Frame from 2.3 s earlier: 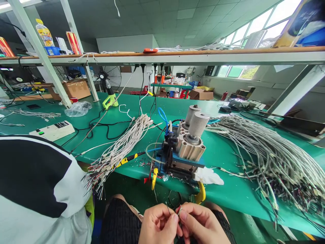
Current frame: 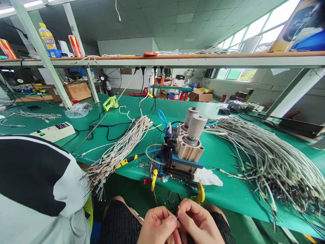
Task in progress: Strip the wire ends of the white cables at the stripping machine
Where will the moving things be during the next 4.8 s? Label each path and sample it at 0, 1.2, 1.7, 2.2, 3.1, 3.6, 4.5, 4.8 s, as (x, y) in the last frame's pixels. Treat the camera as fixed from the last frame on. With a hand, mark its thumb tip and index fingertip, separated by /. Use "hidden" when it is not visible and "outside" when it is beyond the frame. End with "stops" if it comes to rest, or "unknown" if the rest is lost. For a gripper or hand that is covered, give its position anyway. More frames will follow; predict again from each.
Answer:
white cable with colored wire ends: (177, 220) hidden (180, 225) (182, 227) (176, 204) (175, 202) (174, 205) (176, 208)

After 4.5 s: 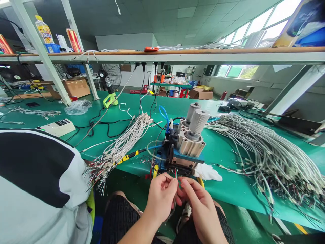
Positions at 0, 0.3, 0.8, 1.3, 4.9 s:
white cable with colored wire ends: (175, 198) (177, 200) (177, 208) (177, 215) (184, 204)
left hand: (179, 176)/(178, 187) (180, 186)/(180, 199) (181, 189)/(181, 203) (179, 195)/(179, 210) unknown
right hand: (182, 180)/(177, 183) (180, 182)/(178, 191) (183, 183)/(181, 194) (189, 187)/(183, 196) (183, 185)/(186, 195)

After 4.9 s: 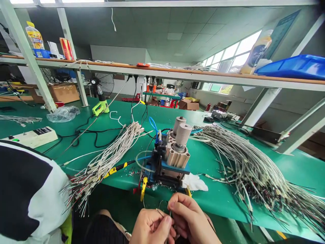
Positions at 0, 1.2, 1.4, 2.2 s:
white cable with colored wire ends: (171, 220) (166, 214) stops
right hand: (170, 198)/(173, 210) (164, 190)/(163, 186) stops

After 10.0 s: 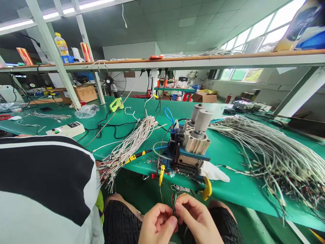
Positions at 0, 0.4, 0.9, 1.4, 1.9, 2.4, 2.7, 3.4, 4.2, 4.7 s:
white cable with colored wire ends: (174, 212) (183, 215) (182, 215) (182, 216) (182, 213) (178, 216) (178, 215) (176, 211) (175, 214) (179, 212)
left hand: (177, 214)/(174, 216) (188, 216)/(183, 218) (182, 208)/(186, 216) (183, 210)/(185, 215) (185, 210)/(183, 214) (177, 205)/(178, 209) (178, 204)/(178, 208) (177, 201)/(175, 207) (177, 202)/(172, 209) (180, 208)/(178, 216)
right hand: (175, 203)/(175, 210) (182, 204)/(183, 211) (185, 200)/(184, 208) (187, 202)/(185, 208) (187, 198)/(186, 203) (184, 194)/(183, 203) (185, 191)/(185, 184) (182, 202)/(181, 199) (180, 205)/(180, 209) (180, 193)/(181, 200)

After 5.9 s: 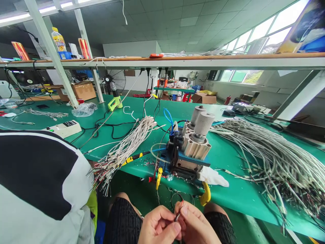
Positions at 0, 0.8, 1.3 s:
right hand: (182, 205)/(176, 214) (175, 213)/(175, 223) (175, 209)/(175, 219)

